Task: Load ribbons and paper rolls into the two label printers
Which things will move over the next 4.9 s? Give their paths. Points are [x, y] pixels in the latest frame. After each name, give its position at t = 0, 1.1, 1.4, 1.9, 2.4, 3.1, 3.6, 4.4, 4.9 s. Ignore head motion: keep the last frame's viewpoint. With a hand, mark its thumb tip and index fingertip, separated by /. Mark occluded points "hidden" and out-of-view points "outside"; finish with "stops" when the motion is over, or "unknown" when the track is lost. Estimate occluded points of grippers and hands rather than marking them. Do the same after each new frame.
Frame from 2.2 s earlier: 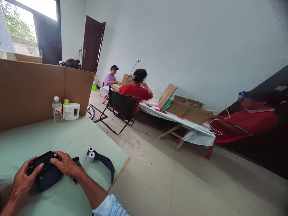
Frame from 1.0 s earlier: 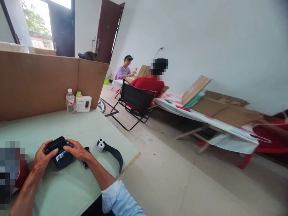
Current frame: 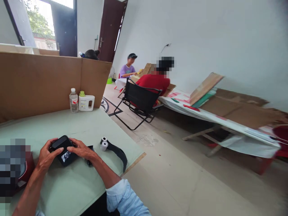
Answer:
small dark blue label printer: [64, 150] [60, 162] [59, 169] [62, 173] [63, 175] [63, 178] [64, 179] [67, 179] [68, 171]
left hand: [64, 147]/[58, 140] [62, 166]/[57, 153] [62, 174]/[57, 161] [67, 181]/[52, 171] [66, 183]/[53, 178] [62, 189]/[56, 182] [62, 189]/[61, 176] [65, 180]/[66, 163] [67, 159]/[66, 151]
right hand: [66, 149]/[63, 140] [67, 165]/[61, 148] [67, 172]/[61, 153] [73, 176]/[67, 155] [74, 179]/[69, 157] [73, 184]/[72, 159] [71, 186]/[70, 162] [70, 183]/[70, 160] [78, 172]/[75, 158]

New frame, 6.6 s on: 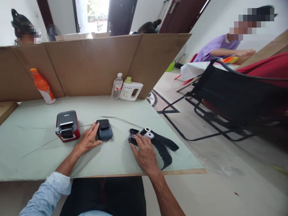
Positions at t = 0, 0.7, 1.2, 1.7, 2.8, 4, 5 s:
small dark blue label printer: [104, 130] [104, 131] [102, 127] [103, 128] [112, 119] [121, 117] [121, 117]
red and black label printer: [68, 126] [68, 127] [67, 126] [67, 125] [67, 125] [91, 132] [94, 133]
thin roll with long black strip: [67, 132] [67, 132] [67, 132] [67, 132] [67, 132] [91, 141] [95, 143]
left hand: [100, 142]/[99, 124] [65, 139]/[59, 129] [70, 137]/[62, 127] [67, 139]/[58, 135] [66, 143]/[61, 141] [92, 146]/[82, 127] [87, 145]/[87, 137]
right hand: [132, 142]/[132, 135] [79, 141]/[79, 126] [95, 133]/[99, 122] [97, 135]/[108, 120] [108, 126]/[117, 113] [97, 146]/[100, 131] [100, 143]/[100, 129]

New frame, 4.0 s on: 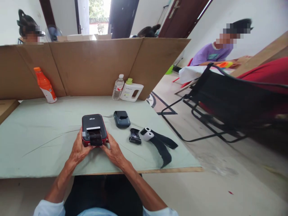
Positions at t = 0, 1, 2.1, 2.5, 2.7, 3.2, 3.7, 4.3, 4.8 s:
red and black label printer: [94, 130] [97, 131] [96, 131] [96, 129] [95, 129] [95, 128] [96, 127] [95, 122] [95, 122]
thin roll with long black strip: [95, 139] [101, 139] [103, 128] [103, 128] [103, 128] [108, 125] [107, 123] [133, 124] [167, 112]
left hand: [95, 144]/[84, 126] [90, 143]/[90, 135] [90, 142]/[89, 136] [90, 139]/[92, 131] [89, 130]/[89, 125] [92, 124]/[92, 125] [98, 128]/[96, 125] [105, 125]/[106, 119] [151, 113]/[155, 113]
right hand: [99, 144]/[102, 129] [103, 141]/[103, 127] [103, 130]/[98, 118] [102, 120]/[98, 109] [103, 122]/[100, 111] [98, 127]/[99, 115] [98, 118]/[95, 119] [133, 128]/[131, 126] [186, 129]/[184, 130]

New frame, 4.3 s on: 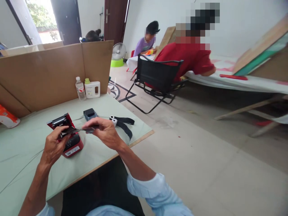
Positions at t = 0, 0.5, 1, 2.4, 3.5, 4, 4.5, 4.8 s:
white paper roll with black tail: [114, 122] [114, 122] [114, 122] [117, 122] [97, 164] [83, 194] [70, 192] [60, 203]
thin roll with long black strip: [72, 130] [110, 106] [118, 114] [114, 120] stops
left hand: [70, 134]/[70, 129] [105, 109]/[109, 108] [116, 116]/[113, 115] [117, 127]/[118, 126] [98, 164]/[95, 161] [86, 195]/[79, 194] [76, 202]/[67, 171] [63, 200]/[68, 187]
right hand: [85, 130]/[85, 129] [130, 113]/[130, 113] [132, 117]/[132, 119] [140, 138]/[137, 130] [101, 188]/[83, 184] [91, 190]/[81, 179] [70, 206]/[63, 186] outside/[62, 197]

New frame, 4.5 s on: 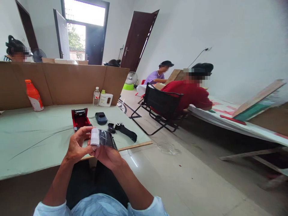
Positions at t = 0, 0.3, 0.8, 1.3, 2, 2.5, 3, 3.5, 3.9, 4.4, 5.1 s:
white paper roll with black tail: [95, 137] [92, 136] [96, 132] [101, 132] [109, 126] [103, 131] [107, 129] [108, 126] [104, 126] [102, 133] [105, 141]
left hand: [96, 146]/[93, 130] [90, 141]/[96, 132] [95, 140]/[106, 121] [101, 141]/[113, 119] [111, 136]/[104, 113] [103, 142]/[112, 120] [108, 140]/[109, 115] [109, 138]/[104, 111] [106, 136]/[103, 113] [99, 137]/[109, 126] [102, 150]/[112, 137]
right hand: [98, 138]/[90, 136] [100, 137]/[92, 136] [108, 131]/[97, 131] [113, 130]/[102, 128] [110, 123]/[103, 125] [112, 129]/[101, 127] [117, 129]/[102, 126] [112, 121]/[101, 122] [106, 123]/[96, 122] [109, 137]/[101, 133] [109, 144]/[100, 142]

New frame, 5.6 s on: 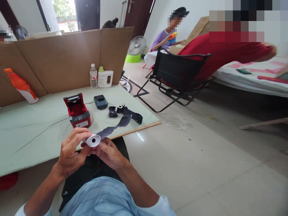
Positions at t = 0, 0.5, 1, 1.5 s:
left hand: [91, 141]/[95, 137] [92, 145]/[92, 137] [94, 149]/[97, 127] [95, 146]/[102, 127]
right hand: [98, 141]/[88, 142] [96, 140]/[92, 132] [98, 141]/[91, 138] [99, 139]/[93, 138]

